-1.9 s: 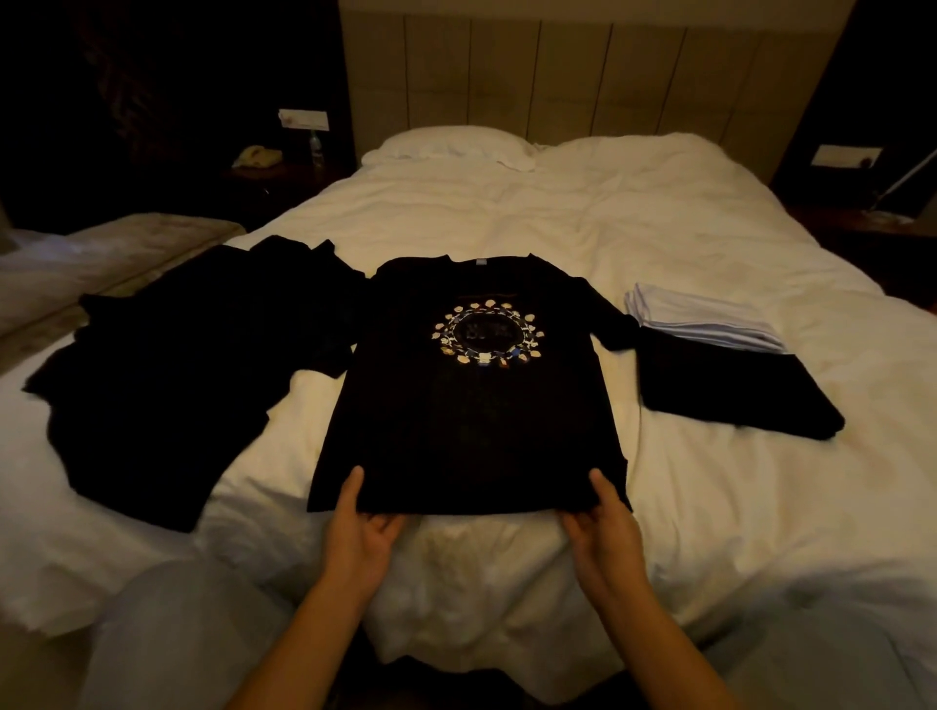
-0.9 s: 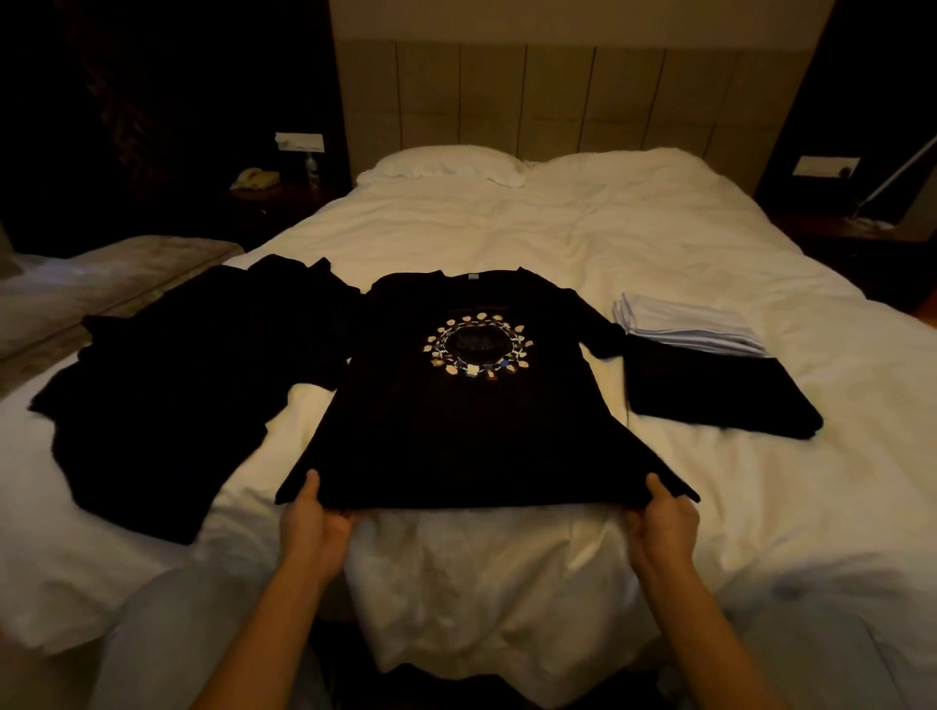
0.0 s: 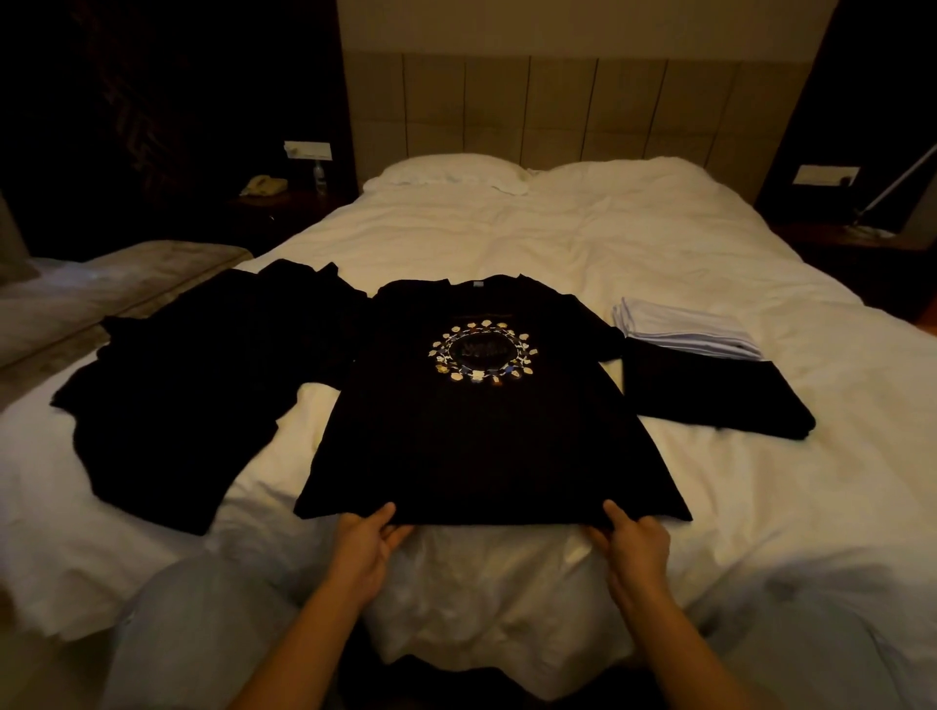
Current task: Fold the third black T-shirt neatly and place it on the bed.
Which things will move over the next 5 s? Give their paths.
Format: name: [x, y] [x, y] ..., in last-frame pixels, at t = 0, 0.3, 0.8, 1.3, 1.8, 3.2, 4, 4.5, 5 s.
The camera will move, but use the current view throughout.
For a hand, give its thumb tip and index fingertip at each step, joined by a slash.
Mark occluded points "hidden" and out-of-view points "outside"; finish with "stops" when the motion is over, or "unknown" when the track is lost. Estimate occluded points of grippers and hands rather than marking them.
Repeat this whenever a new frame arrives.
black T-shirt with circular print: [479, 398] [482, 400] [482, 400] [482, 400] [482, 400] [495, 378] [495, 367] [490, 378] [502, 357]
left hand: [396, 511]/[389, 489] [411, 485]/[408, 480] [428, 486]/[445, 514] [505, 390]/[488, 366] [513, 349]/[496, 338] [594, 319]/[594, 312] [598, 317]/[593, 308] [591, 321]/[579, 311] [518, 265]/[552, 277]
right hand: [605, 505]/[607, 510] [567, 496]/[572, 494] [538, 494]/[528, 519] [564, 382]/[585, 367] [575, 335]/[593, 353] [634, 304]/[639, 310] [648, 288]/[655, 296] [667, 293]/[665, 296] [557, 244]/[550, 259]

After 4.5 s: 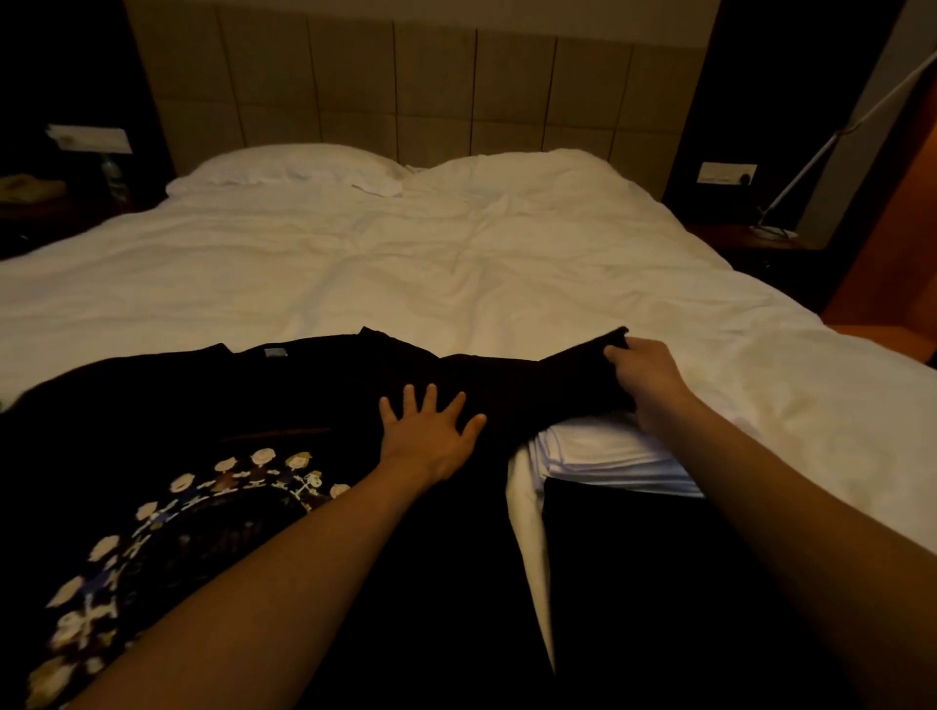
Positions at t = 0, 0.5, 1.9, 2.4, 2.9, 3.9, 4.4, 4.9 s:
black T-shirt with circular print: [256, 600] [248, 589] [240, 652] [240, 652] [240, 652] [88, 644] [109, 586] [22, 580]
left hand: [480, 414]/[461, 388] [307, 329]/[393, 345] [346, 499]/[338, 445] outside outside outside outside outside
right hand: [605, 354]/[601, 356] [379, 285]/[365, 319] [405, 456]/[427, 433] [69, 534]/[139, 464] outside outside outside outside

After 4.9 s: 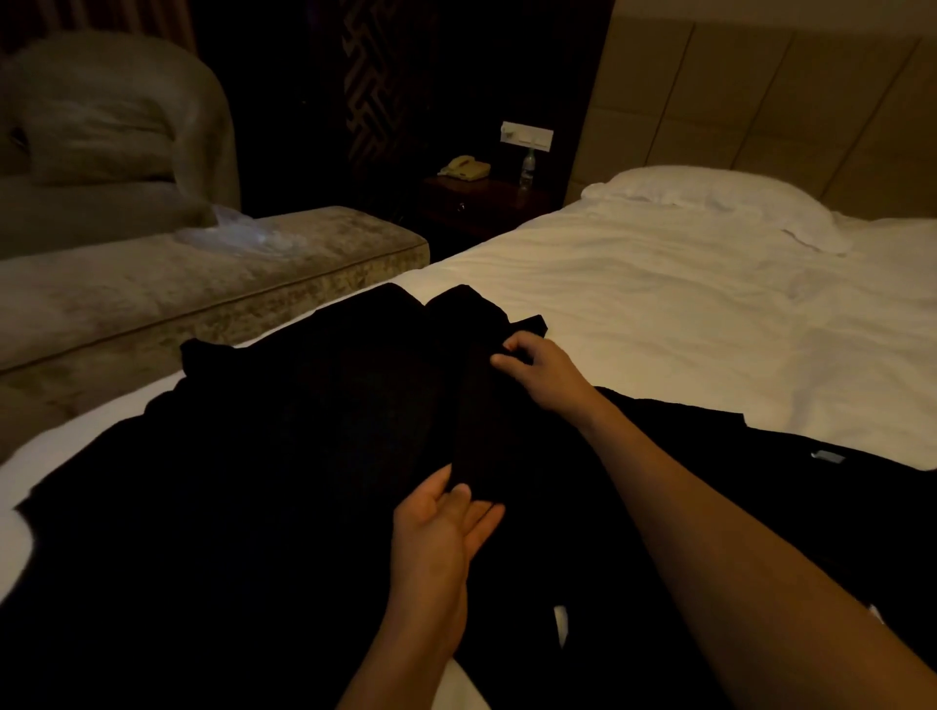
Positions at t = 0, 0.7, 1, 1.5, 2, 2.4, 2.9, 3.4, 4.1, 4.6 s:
black T-shirt with circular print: [710, 637] [720, 660] outside outside outside outside outside outside outside outside
left hand: [465, 483]/[475, 452] [490, 461]/[495, 434] [645, 507]/[665, 472] [673, 572]/[639, 507] [671, 583]/[635, 495] [674, 583]/[638, 496] [699, 615]/[661, 533] [765, 650]/[700, 564] [744, 419]/[708, 403] [728, 384]/[701, 396]
right hand: [492, 358]/[500, 363] [527, 310]/[529, 323] [716, 337]/[706, 348] [751, 436]/[735, 432] [638, 411]/[672, 432] [651, 393]/[644, 414] [751, 476]/[748, 463] [776, 551]/[784, 509] outside outside

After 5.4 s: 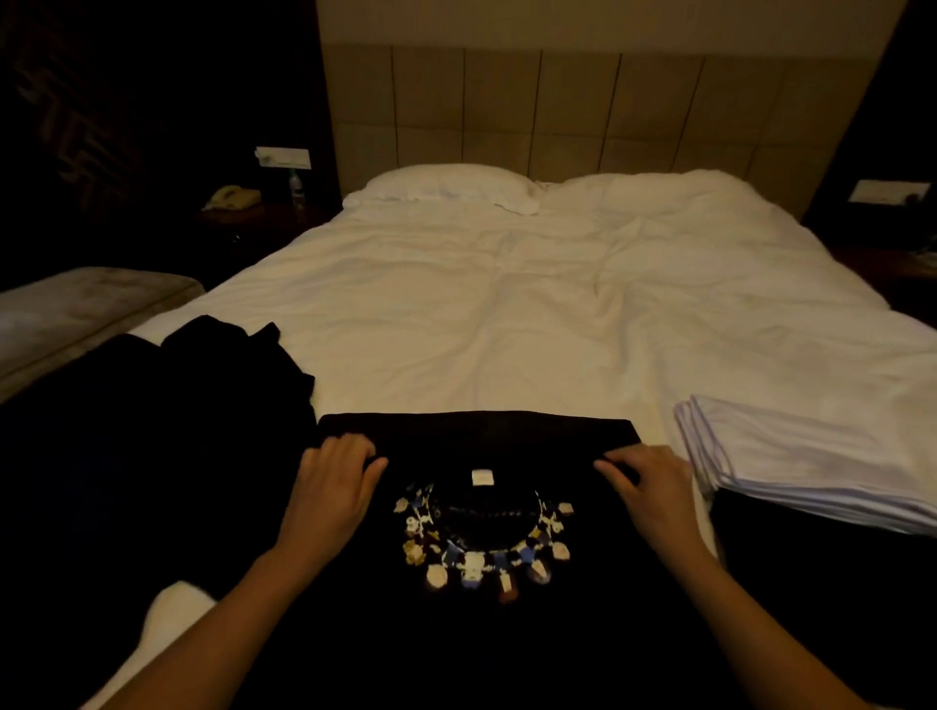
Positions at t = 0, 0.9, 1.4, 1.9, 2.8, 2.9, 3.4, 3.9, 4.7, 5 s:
black T-shirt with circular print: [490, 586] [484, 587] [483, 576] [487, 604] [486, 701] [486, 701] [485, 707] [483, 683] [488, 709] outside
left hand: [385, 459]/[371, 467] [410, 417]/[399, 405] [409, 384]/[378, 396] [373, 414]/[358, 419] [266, 612]/[308, 632] [276, 596]/[312, 601] [280, 554]/[303, 539] [308, 516]/[319, 494] [326, 573]/[304, 510] [376, 653]/[393, 565]
right hand: [595, 464]/[602, 465] [544, 418]/[562, 399] [547, 400]/[586, 402] [592, 434]/[622, 440] [632, 627]/[627, 633] [640, 605]/[635, 599] [664, 572]/[664, 555] [643, 519]/[646, 522] [651, 558]/[673, 509] [610, 604]/[615, 556]

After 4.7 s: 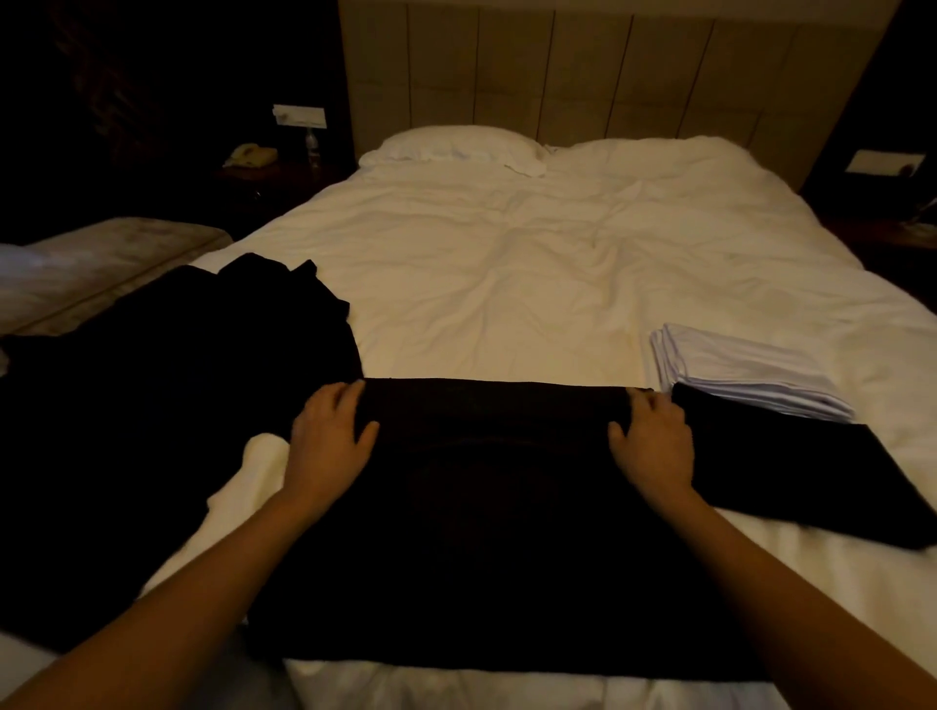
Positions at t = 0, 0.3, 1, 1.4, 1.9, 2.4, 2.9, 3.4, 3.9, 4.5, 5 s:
black T-shirt with circular print: [490, 515] [489, 517] [489, 517] [484, 507] [496, 497] [499, 577] [500, 594] [512, 613] [491, 590] [517, 598] [502, 606]
left hand: [375, 423]/[357, 381] [416, 457]/[422, 425] [452, 402]/[443, 389] [426, 380]/[400, 402] [418, 352]/[389, 363] [387, 485]/[366, 482] [396, 594]/[390, 549] [440, 649]/[441, 593] [644, 521]/[627, 480] [711, 482]/[700, 499] [662, 527]/[652, 489]
right hand: [615, 424]/[635, 392] [583, 455]/[590, 429] [537, 404]/[546, 387] [551, 392]/[578, 403] [575, 381]/[601, 371] [613, 510]/[619, 496] [637, 611]/[627, 581] [646, 663]/[631, 623] [703, 595]/[731, 547] [730, 578]/[722, 558] [755, 594]/[760, 557]

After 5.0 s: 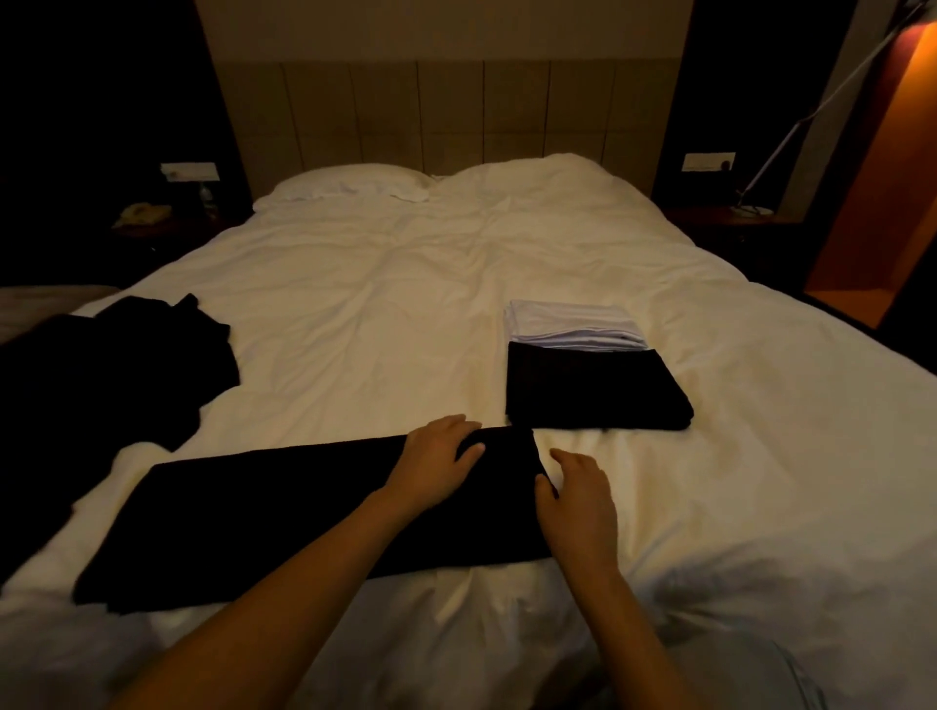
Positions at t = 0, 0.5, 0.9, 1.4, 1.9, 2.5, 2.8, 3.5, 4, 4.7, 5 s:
black T-shirt with circular print: [329, 515] [329, 515] [329, 515] [306, 519] [325, 512] [325, 512] [325, 512] [320, 503] [256, 513] [228, 529] [252, 522]
left hand: [479, 443]/[478, 419] [222, 522]/[221, 496] [115, 554]/[116, 561] [112, 566]/[115, 580] [112, 531]/[109, 505] [361, 510]/[353, 464] [397, 497]/[390, 455] [363, 465]/[373, 448] [168, 456]/[226, 452] [92, 496]/[121, 505] [159, 512]/[141, 513]
right hand: [542, 473]/[551, 449] [330, 514]/[348, 476] [190, 489]/[219, 455] [167, 457]/[195, 462] [232, 481]/[258, 452] [436, 485]/[462, 455] [497, 481]/[549, 449] [411, 415]/[406, 411] [200, 431]/[213, 430] [146, 473]/[162, 457] [215, 497]/[250, 463]

